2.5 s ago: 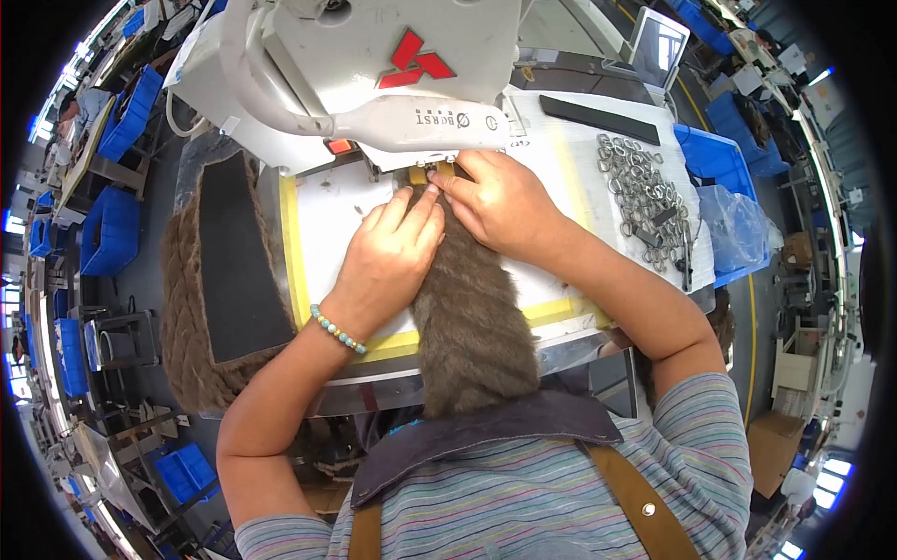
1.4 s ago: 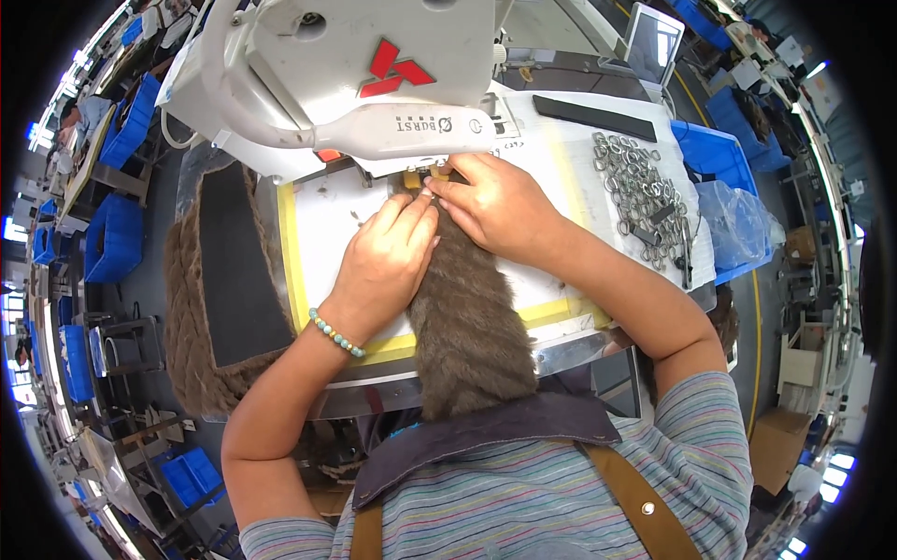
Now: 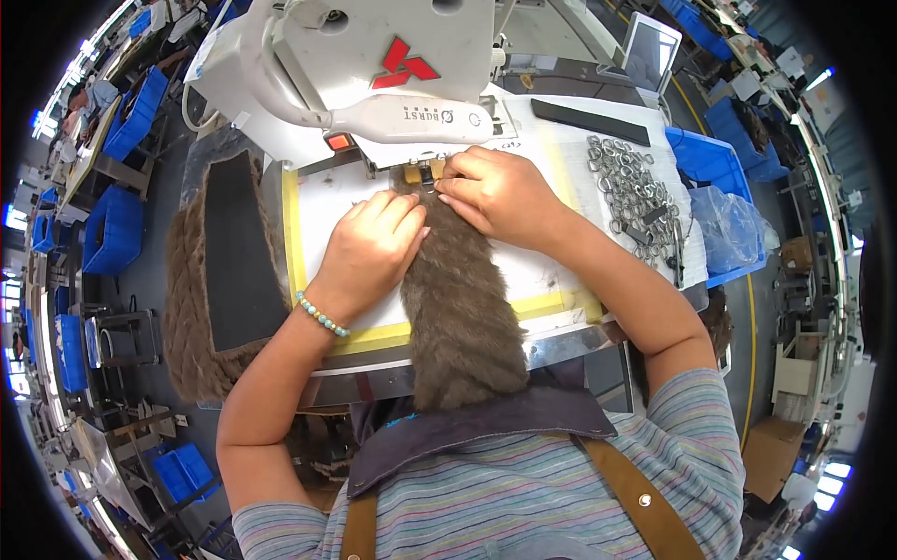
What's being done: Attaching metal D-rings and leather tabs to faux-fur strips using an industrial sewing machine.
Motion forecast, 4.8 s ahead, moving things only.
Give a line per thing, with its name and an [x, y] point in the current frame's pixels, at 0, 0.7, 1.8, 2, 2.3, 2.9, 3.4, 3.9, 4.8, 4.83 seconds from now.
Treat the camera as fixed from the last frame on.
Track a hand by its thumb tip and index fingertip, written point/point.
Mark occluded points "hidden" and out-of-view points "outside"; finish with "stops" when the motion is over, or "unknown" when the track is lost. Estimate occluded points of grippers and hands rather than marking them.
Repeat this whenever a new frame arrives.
brown faux-fur strip: [460, 301] [461, 307] [447, 339] [453, 331] [466, 351] [771, 388] [697, 321] [680, 332] hidden hidden
left hand: [419, 232]/[420, 211] [407, 214]/[406, 190] [395, 247]/[410, 231] [389, 249]/[407, 241] [410, 270]/[428, 261] [402, 241]/[422, 220] [382, 224]/[393, 215] [393, 223]/[400, 215] [208, 237]/[196, 228] [213, 238]/[200, 229]
right hand: [451, 201]/[444, 187] [448, 225]/[441, 218] [469, 344]/[458, 341] [496, 311]/[475, 315] [483, 294]/[464, 294] [832, 397]/[839, 378] [772, 301]/[772, 291] [746, 295]/[750, 294] [750, 282]/[753, 280] [754, 280]/[757, 277]

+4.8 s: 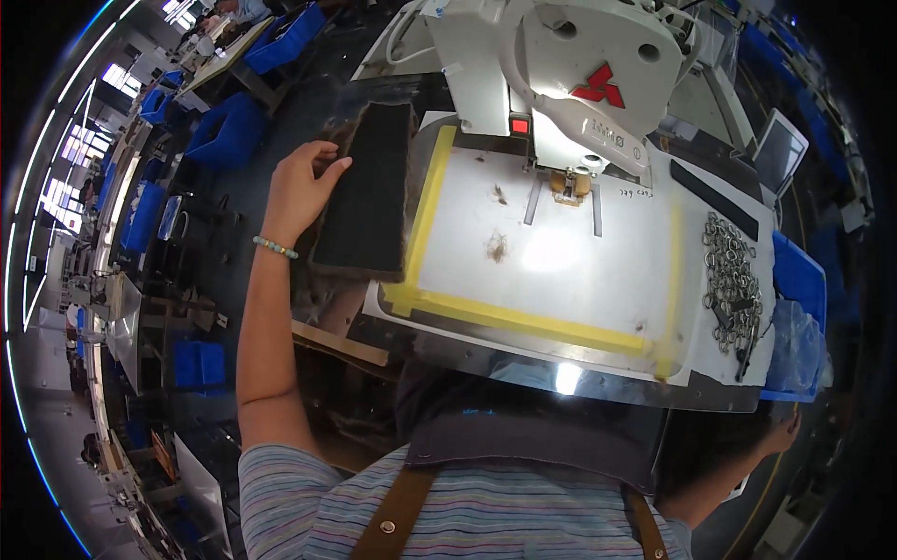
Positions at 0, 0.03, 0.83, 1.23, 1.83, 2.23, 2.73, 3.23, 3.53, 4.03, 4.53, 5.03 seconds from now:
brown faux-fur strip: [367, 193] [367, 193] [480, 294] [520, 319] [521, 310] [510, 305] [500, 305] [498, 302] [497, 300] stops
long black leather strap: [716, 199] [716, 199] [716, 199] [716, 199] [711, 196] [709, 193] [713, 197] [713, 197] [713, 196] [713, 197] [711, 143] [637, 209]
left hand: [347, 161]/[338, 149] [350, 164]/[339, 152] [480, 327]/[512, 276] [549, 308]/[566, 279] [574, 301]/[592, 286] [571, 294]/[567, 279] [565, 294]/[561, 277] unknown
right hand: [793, 411]/[797, 410] [798, 410]/[801, 408] [837, 329]/[841, 310] [780, 236]/[776, 222] [701, 183]/[701, 180] [692, 181]/[693, 170] [684, 181]/[686, 165] [683, 178]/[684, 161] [684, 178]/[684, 161] [688, 176]/[690, 169] [720, 164]/[723, 148] [627, 253]/[639, 222]

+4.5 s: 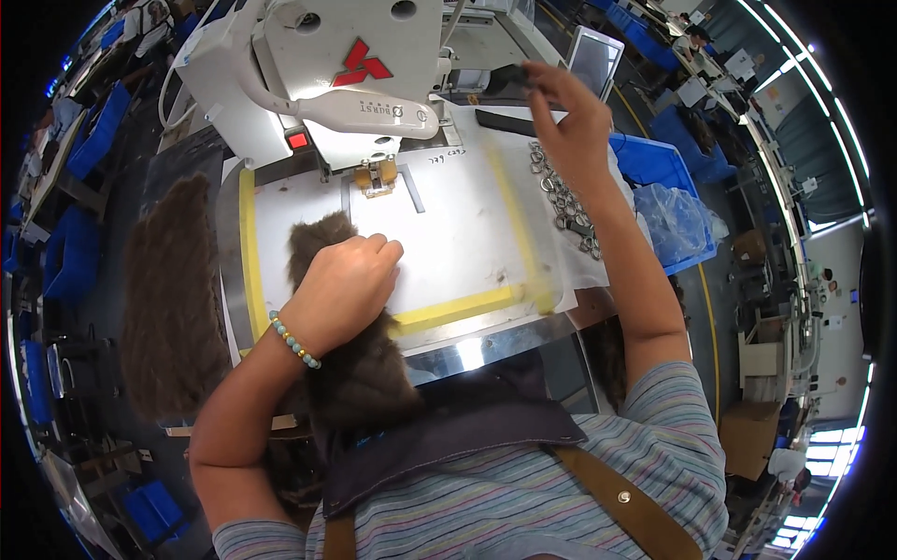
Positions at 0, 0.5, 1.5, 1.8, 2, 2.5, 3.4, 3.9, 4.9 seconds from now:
brown faux-fur strip: [348, 322] [348, 320] [347, 322] [345, 323] [346, 323] [348, 325] [346, 321] [346, 322] [407, 310]
long black leather strap: [513, 78] [454, 172] [387, 177] [381, 174] [383, 175] [381, 175] stops
left hand: [393, 271]/[383, 266] [399, 275]/[388, 265] [407, 270]/[403, 218] [407, 267]/[393, 209] [407, 266]/[388, 206] [407, 263]/[390, 204] [297, 323]/[295, 288] [301, 302]/[303, 290] [357, 254]/[363, 242]
right hand: [528, 95]/[528, 78] [461, 216]/[463, 182] [409, 172]/[399, 144] [405, 170]/[393, 148] [404, 168]/[396, 151] [422, 213]/[404, 175] [414, 212]/[390, 180] [394, 292]/[370, 268] [419, 226]/[408, 215]

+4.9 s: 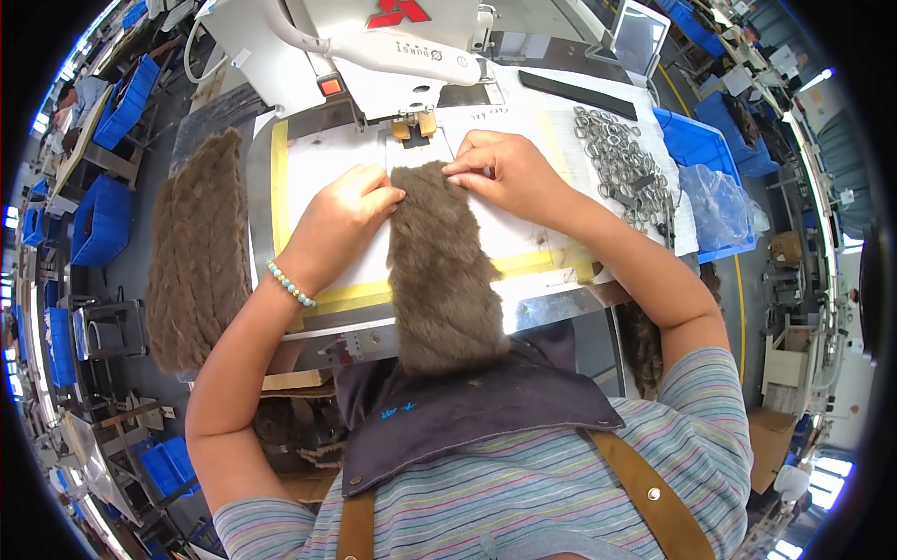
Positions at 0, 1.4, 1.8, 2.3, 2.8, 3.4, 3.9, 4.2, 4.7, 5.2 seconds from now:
brown faux-fur strip: [440, 269] [436, 255] [435, 257] [435, 252] [431, 253] [431, 258] stops
left hand: [390, 209]/[397, 196] [371, 174]/[384, 159] [374, 172]/[383, 155] [382, 165]/[381, 158] [383, 168]/[382, 159] [380, 171]/[385, 162] [372, 179]/[380, 161] [369, 176]/[381, 159] [386, 175]/[392, 160] [390, 178]/[395, 167]
right hand: [456, 183]/[445, 172] [451, 143]/[450, 139] [448, 147]/[449, 140] [457, 142]/[453, 141] [457, 155]/[442, 148] [452, 164]/[442, 155] [454, 163]/[450, 159] [461, 156]/[461, 153] [656, 156]/[651, 144] [646, 181]/[641, 171]

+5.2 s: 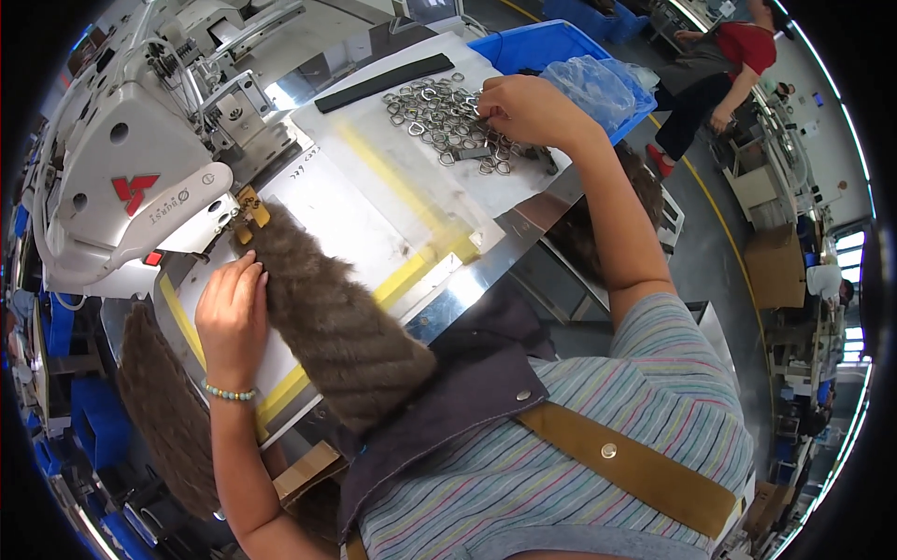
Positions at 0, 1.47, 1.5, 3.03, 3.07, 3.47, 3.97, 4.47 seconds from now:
metal D-ring with black leather tab: [484, 115] [269, 210] [267, 212] [290, 251] [288, 250] [283, 258] [285, 269] [279, 269]
left hand: [260, 276]/[257, 266] [276, 259]/[266, 229] [274, 258]/[265, 231] [273, 261]/[276, 250] [273, 262]/[277, 250] [267, 255]/[274, 246] [272, 257]/[281, 253] [265, 257]/[272, 245]
right hand: [497, 118]/[487, 111] [281, 226]/[288, 216] [279, 231]/[283, 223] [300, 256]/[328, 248] [298, 254]/[329, 246] [297, 269]/[290, 254] [304, 270]/[285, 268] [309, 267]/[281, 273]

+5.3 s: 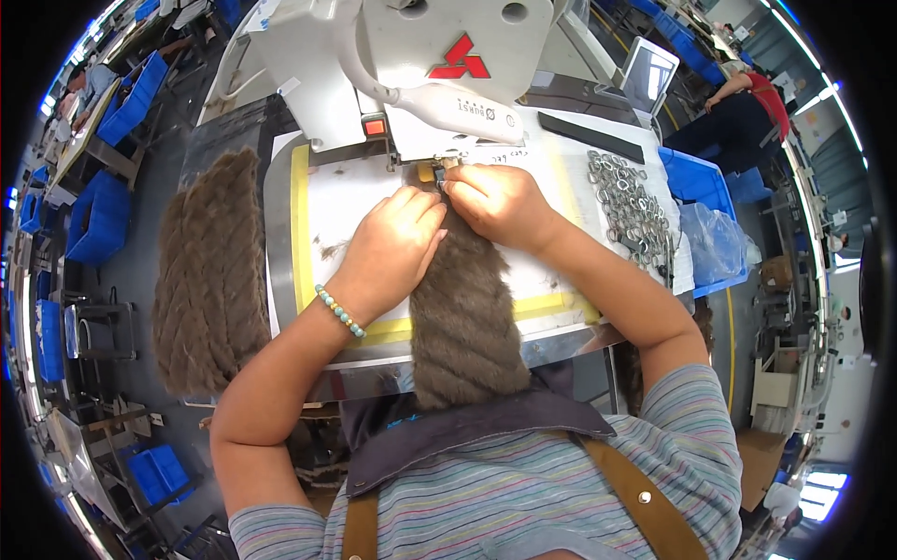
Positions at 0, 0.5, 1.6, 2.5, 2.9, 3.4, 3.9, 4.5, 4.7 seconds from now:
left hand: [439, 236]/[442, 208] [438, 239]/[441, 210] [440, 238]/[443, 207] [437, 237]/[443, 203] [439, 237]/[442, 201] [438, 237]/[443, 200] [438, 226]/[442, 193] [438, 237]/[438, 209] [435, 236]/[427, 219]
right hand: [459, 202]/[458, 194] [456, 201]/[450, 191] [448, 186]/[447, 179] [459, 200]/[450, 183] [459, 201]/[447, 181] [463, 203]/[450, 184] [463, 200]/[449, 178] [462, 202]/[454, 189] [461, 203]/[450, 192]

